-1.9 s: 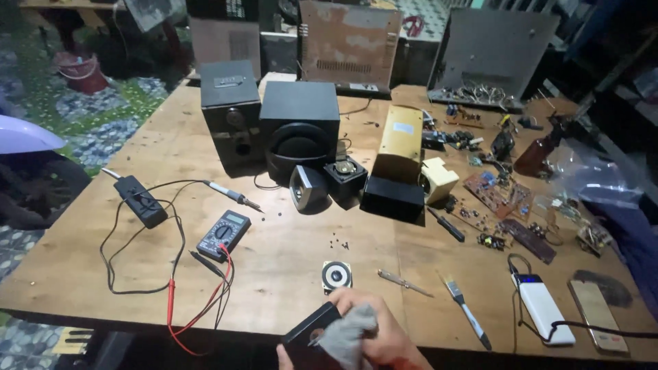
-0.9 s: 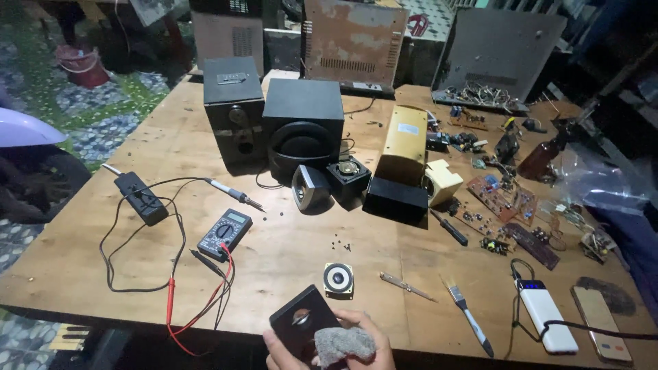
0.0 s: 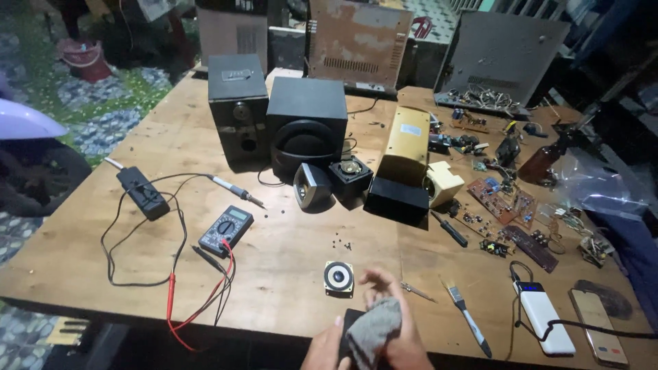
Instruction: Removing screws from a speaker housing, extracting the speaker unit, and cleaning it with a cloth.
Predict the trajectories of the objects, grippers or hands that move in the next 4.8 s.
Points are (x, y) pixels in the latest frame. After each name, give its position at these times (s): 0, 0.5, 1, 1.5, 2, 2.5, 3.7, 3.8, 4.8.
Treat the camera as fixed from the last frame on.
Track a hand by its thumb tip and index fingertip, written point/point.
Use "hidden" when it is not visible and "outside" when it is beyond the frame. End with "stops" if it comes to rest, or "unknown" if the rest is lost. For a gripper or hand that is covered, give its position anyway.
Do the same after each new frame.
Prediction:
black speaker front panel: (352, 337) (348, 335) (346, 329) (365, 339) (359, 335) (352, 331) (349, 360) (344, 362) outside
grey cleaning cloth: (374, 330) (370, 330) (375, 332) (384, 316) (379, 319) (372, 324) (359, 341) (360, 345) (436, 261)
left hand: (343, 338)/(348, 326) (331, 323)/(351, 326) (333, 342)/(329, 312) (339, 328)/(350, 326) (330, 322)/(340, 356) (314, 324)/(337, 323) (333, 335)/(350, 348) (328, 335)/(345, 348) (275, 330)/(314, 344)
right hand: (369, 312)/(365, 269) (375, 309)/(379, 268) (357, 321)/(355, 293) (370, 354)/(363, 343) unknown

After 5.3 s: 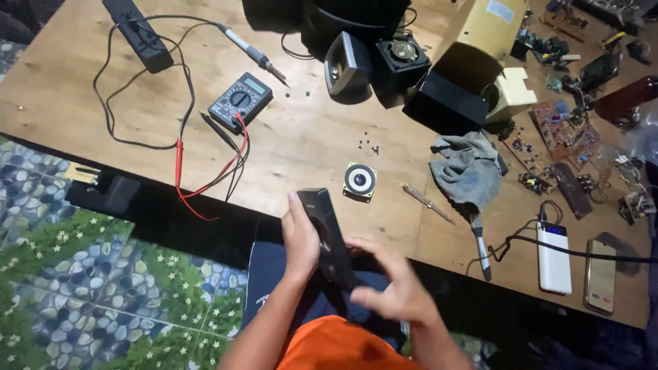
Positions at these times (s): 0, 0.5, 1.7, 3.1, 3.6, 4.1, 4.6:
black speaker front panel: (328, 238) (350, 198) (351, 246) (392, 253) (375, 251) (394, 228) (317, 238)
grey cleaning cloth: (467, 170) (467, 170) (467, 170) (424, 209) (403, 218) (435, 239) (350, 271)
left hand: (291, 192)/(331, 214) (310, 193)/(319, 182) (345, 258)/(332, 213) (384, 248)/(389, 226) (375, 257)/(383, 229) (368, 263)/(370, 216) (270, 204)/(308, 224)
right hand: (342, 289)/(346, 242) (358, 234)/(368, 213) (477, 192)/(500, 183) (451, 194)/(435, 185) (426, 213)/(412, 194) (416, 250)/(419, 218) (338, 272)/(340, 253)

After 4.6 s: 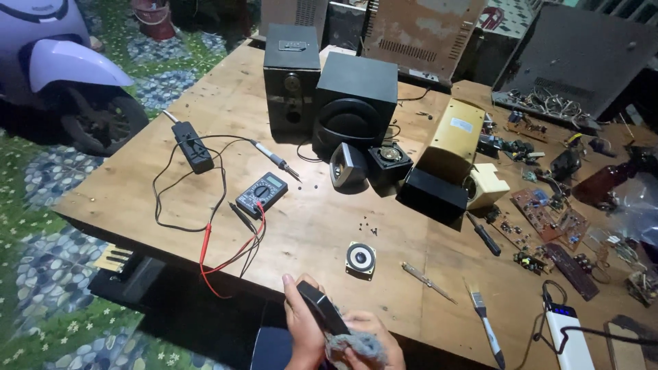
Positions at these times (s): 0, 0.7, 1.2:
black speaker front panel: (324, 311) (353, 320) (356, 312)
grey cleaning cloth: (356, 348) (368, 306) (367, 328)
left hand: (282, 278)/(315, 298) (346, 292)/(354, 291) (336, 279)/(363, 298)
right hand: (344, 348)/(345, 327) (364, 294)/(366, 296) (356, 345)/(351, 304)

